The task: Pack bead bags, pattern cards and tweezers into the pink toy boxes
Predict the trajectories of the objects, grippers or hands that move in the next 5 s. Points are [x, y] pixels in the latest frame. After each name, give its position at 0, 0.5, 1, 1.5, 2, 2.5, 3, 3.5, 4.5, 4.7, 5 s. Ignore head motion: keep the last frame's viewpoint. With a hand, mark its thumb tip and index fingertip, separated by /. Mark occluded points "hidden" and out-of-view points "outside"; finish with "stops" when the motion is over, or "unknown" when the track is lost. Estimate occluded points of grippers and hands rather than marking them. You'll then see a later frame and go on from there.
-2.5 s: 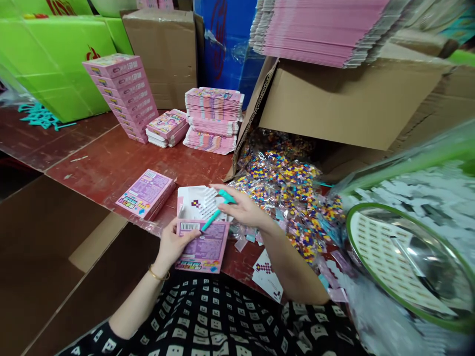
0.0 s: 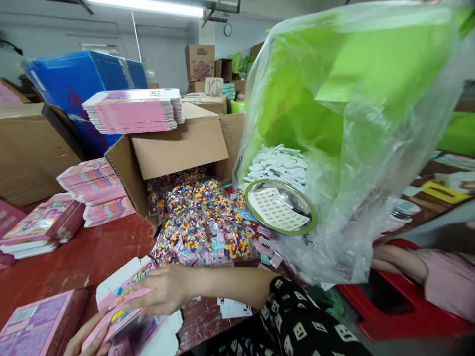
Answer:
pink toy box: [122, 307] [71, 312] outside stops
pink toy box: [152, 333] [152, 333] [152, 333] [126, 318] [124, 294] [124, 292] [139, 291] [138, 297] [106, 353] outside outside
left hand: [108, 331]/[109, 321] [47, 345]/[13, 349] outside [130, 345]/[78, 342] [109, 325]/[95, 309] [104, 326]/[87, 320] [112, 326]/[110, 306] [121, 324]/[122, 305] outside unknown
right hand: [137, 315]/[127, 307] [171, 285]/[166, 260] [185, 292]/[180, 296] [99, 298]/[108, 288] [125, 292]/[134, 240] [138, 304]/[138, 279] [143, 296]/[137, 279] [145, 290]/[130, 286] [177, 343]/[167, 336] outside [191, 289]/[196, 286]

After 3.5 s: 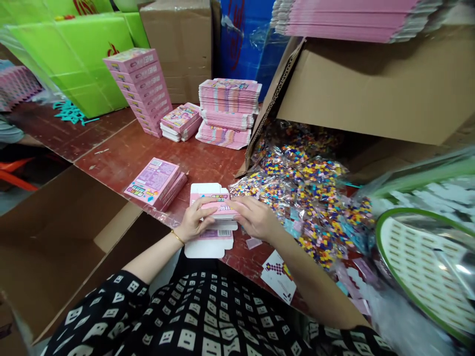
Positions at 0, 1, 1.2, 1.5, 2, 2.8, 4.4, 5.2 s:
pink toy box: [219, 210] [206, 227] [218, 300] [231, 279] [213, 256] [199, 222] [201, 219] [201, 219]
white pattern card: hidden hidden hidden hidden hidden [295, 271] [407, 215] [324, 228]
left hand: [213, 219]/[219, 209] [186, 226]/[177, 218] unknown
right hand: [235, 213]/[225, 201] [262, 277]/[250, 261] outside [254, 239]/[257, 240] [267, 234]/[273, 232] [279, 239]/[277, 233] [424, 216]/[427, 222] outside

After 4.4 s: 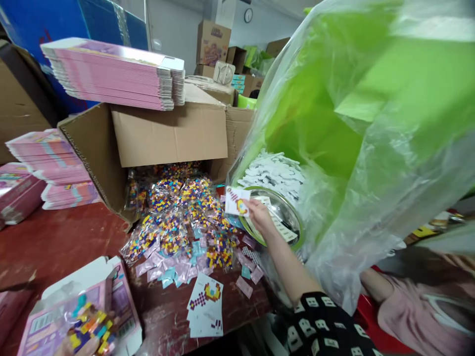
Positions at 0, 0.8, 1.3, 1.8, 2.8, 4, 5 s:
bag of colorful beads: hidden hidden [140, 278] [148, 340] outside [159, 332] [160, 342]
white pattern card: [237, 202] [204, 244] [171, 286] [149, 298] [141, 322] [156, 297] [151, 309]
right hand: [241, 199]/[245, 201] [257, 167]/[256, 168] [171, 280]/[171, 275] [145, 299]/[153, 279] [215, 240]/[216, 238] [239, 263]/[242, 259] [243, 250]/[245, 250]

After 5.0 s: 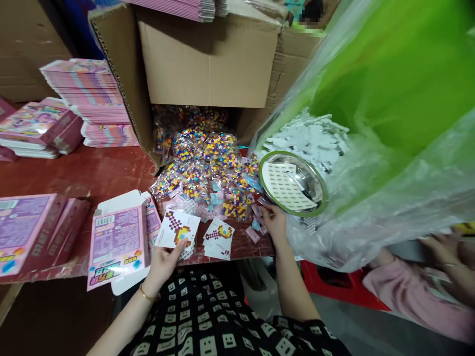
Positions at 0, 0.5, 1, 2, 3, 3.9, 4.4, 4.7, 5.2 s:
bag of colorful beads: [186, 251] [185, 250] [177, 234] [183, 249] [189, 240] hidden hidden [176, 241] [165, 226]
white pattern card: [178, 230] [179, 230] [167, 228] [175, 229] [177, 231] hidden hidden [169, 220] [170, 224]
teal plastic tweezers: hidden hidden hidden hidden hidden hidden [242, 149] [258, 125] [175, 223]
small pink packet: [261, 205] [220, 203] [222, 209] hidden hidden hidden hidden hidden hidden
left hand: [187, 238]/[184, 232] [186, 241]/[181, 231] [170, 234]/[174, 231] [182, 236]/[181, 227] [183, 235]/[186, 229] unknown
right hand: [259, 206]/[260, 207] [220, 209]/[221, 200] [228, 210]/[229, 209] [220, 227]/[224, 222] [234, 222]/[231, 227] [238, 149]/[240, 146] [237, 145]/[240, 144] [263, 131]/[264, 136] [174, 227]/[178, 230]

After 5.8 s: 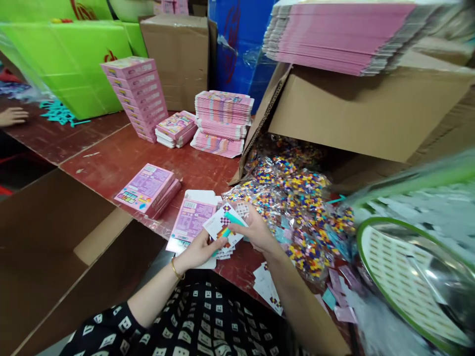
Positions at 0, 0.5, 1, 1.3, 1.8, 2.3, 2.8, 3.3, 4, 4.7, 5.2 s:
pink toy box: [191, 223] [195, 228] [198, 227] [206, 214] [198, 218] [196, 214] [198, 217] [141, 178] [141, 184] stops
white pattern card: [224, 224] [203, 195] [206, 220] hidden hidden hidden hidden hidden hidden hidden hidden
teal plastic tweezers: [232, 222] [203, 197] [203, 230] hidden hidden hidden hidden hidden hidden hidden hidden
left hand: [226, 238]/[226, 226] [195, 231]/[180, 213] [199, 234]/[186, 219] [200, 230]/[187, 211] [191, 221]/[184, 213] [183, 223]/[188, 213] [198, 233]/[182, 211] [129, 169]/[126, 172] [85, 185]/[109, 181] [105, 200]/[118, 191] [158, 214]/[121, 197]
right hand: [228, 226]/[234, 204] [200, 199]/[204, 188] [207, 229]/[201, 207] [238, 211]/[233, 190] [210, 240]/[207, 217] [211, 225]/[197, 214] [210, 229]/[201, 216] [230, 247]/[225, 234] [202, 203]/[199, 199] [178, 169]/[179, 169] [219, 225]/[218, 220]

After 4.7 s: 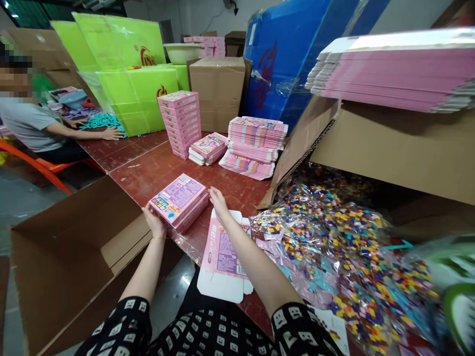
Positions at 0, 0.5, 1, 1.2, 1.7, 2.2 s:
pink toy box: [178, 198] [176, 197] [167, 190] stops
pink toy box: [227, 254] [227, 254] [227, 251] [228, 258] [251, 273] [263, 266]
left hand: [144, 210]/[153, 201] [184, 229]/[154, 208] [180, 228]/[146, 210] [208, 273]/[206, 250] [242, 271]/[242, 268] [267, 267]/[243, 220]
right hand: [210, 187]/[209, 187] [250, 253]/[247, 247] [232, 229]/[231, 220] [226, 237]/[230, 227] [266, 258]/[273, 242] [293, 260]/[290, 234]

